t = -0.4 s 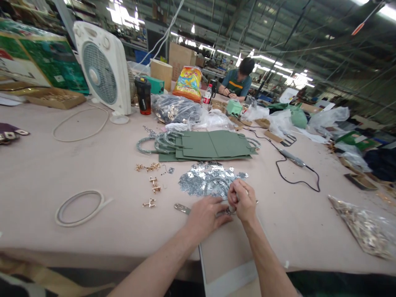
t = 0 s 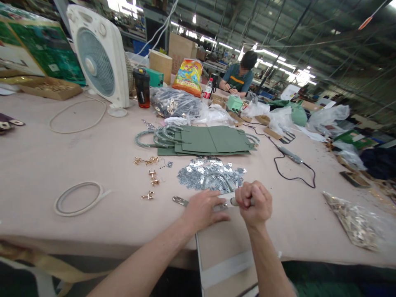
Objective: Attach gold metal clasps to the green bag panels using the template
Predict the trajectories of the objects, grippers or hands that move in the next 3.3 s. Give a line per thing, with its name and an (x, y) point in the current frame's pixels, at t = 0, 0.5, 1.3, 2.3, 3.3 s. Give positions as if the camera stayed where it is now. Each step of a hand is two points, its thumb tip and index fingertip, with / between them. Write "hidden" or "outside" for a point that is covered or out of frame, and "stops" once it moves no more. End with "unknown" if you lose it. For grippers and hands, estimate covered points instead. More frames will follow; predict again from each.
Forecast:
small cylindrical hand tool: (236, 201) (234, 202) (225, 209) (224, 203) (228, 204)
right hand: (252, 187)/(248, 200) (249, 194)/(247, 206) (240, 203)/(239, 217) (228, 183)/(230, 199) (241, 196)/(241, 210)

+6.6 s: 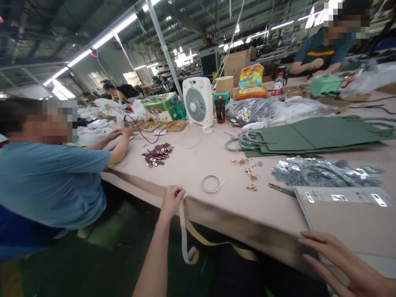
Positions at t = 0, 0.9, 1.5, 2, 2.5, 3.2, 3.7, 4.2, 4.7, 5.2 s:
long cream tape strip: (189, 231) (341, 270) (382, 249) outside outside outside outside (366, 245) (383, 231) (380, 229)
left hand: (184, 191)/(183, 193) (385, 228)/(372, 197) (395, 192)/(361, 162) outside outside outside outside outside (386, 226)/(391, 240) (390, 219)/(394, 231)

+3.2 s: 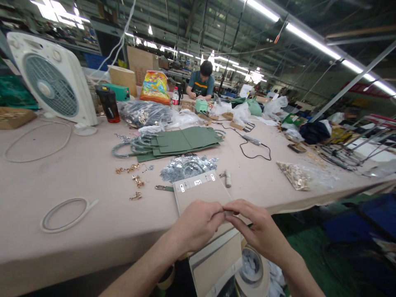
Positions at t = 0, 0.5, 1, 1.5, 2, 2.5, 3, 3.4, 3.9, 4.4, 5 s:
green bag panel with beige backing: (213, 244) (213, 244) (213, 244) (213, 244) (213, 244) (207, 198) (196, 213) stops
long cream tape strip: (224, 214) (223, 212) (196, 218) (209, 201) (206, 202) (199, 212) (189, 236) (177, 253) (173, 260) (175, 250) (199, 211)
left hand: (224, 213)/(224, 228) (221, 213)/(220, 227) (211, 190)/(212, 196) (210, 196)/(213, 204) (209, 192)/(213, 197) (209, 192)/(213, 187) (209, 194)/(205, 181) (208, 205)/(210, 183) (208, 210)/(212, 217) (209, 211)/(209, 219) (200, 207)/(206, 208)
right hand: (231, 219)/(224, 211) (228, 212)/(227, 217) (237, 197)/(233, 198) (214, 173)/(215, 176) (212, 173)/(213, 177) (209, 178)/(208, 172) (217, 168)/(215, 166) (212, 203)/(205, 200) (213, 208)/(208, 211) (213, 210)/(211, 215) (199, 178)/(199, 183)

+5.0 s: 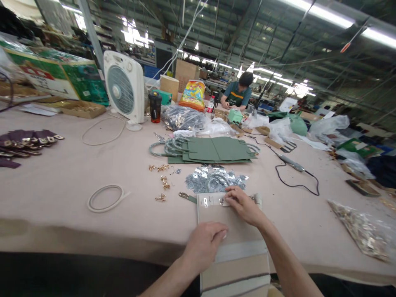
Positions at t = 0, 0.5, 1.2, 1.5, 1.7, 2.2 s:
long cream tape strip: (223, 237) (225, 234) (209, 242) (177, 294) (224, 241) outside
left hand: (225, 233)/(231, 236) (227, 233)/(232, 239) (221, 225)/(218, 207) (220, 238)/(226, 211) (222, 243)/(229, 216) (225, 241)/(226, 257)
right hand: (227, 197)/(226, 202) (223, 198)/(222, 201) (228, 188)/(225, 186) (235, 225)/(231, 208) (228, 242)/(224, 238) (231, 239)/(230, 245)

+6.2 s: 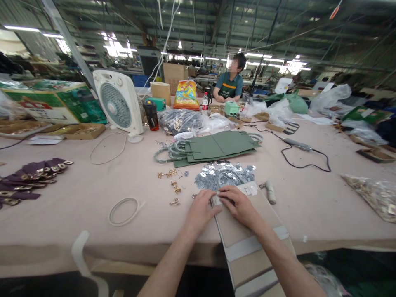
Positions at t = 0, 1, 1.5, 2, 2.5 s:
left hand: (218, 210)/(219, 197) (218, 199)/(219, 201) (218, 203)/(215, 186) stops
right hand: (223, 199)/(217, 197) (228, 200)/(222, 197) (229, 197)/(228, 200) (226, 198)/(224, 201) (224, 198)/(225, 187)

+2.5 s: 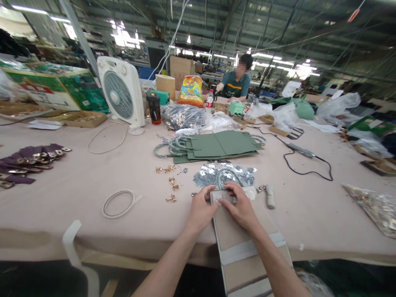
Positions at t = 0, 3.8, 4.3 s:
green bag panel with beige backing: (245, 247) (325, 202) (325, 202)
green bag panel with handles: (218, 144) (221, 139) (226, 135)
left hand: (218, 202)/(215, 187) (192, 145)/(189, 146) (211, 125)/(205, 131)
right hand: (222, 198)/(224, 188) (267, 204)/(274, 195) (248, 191)/(254, 183)

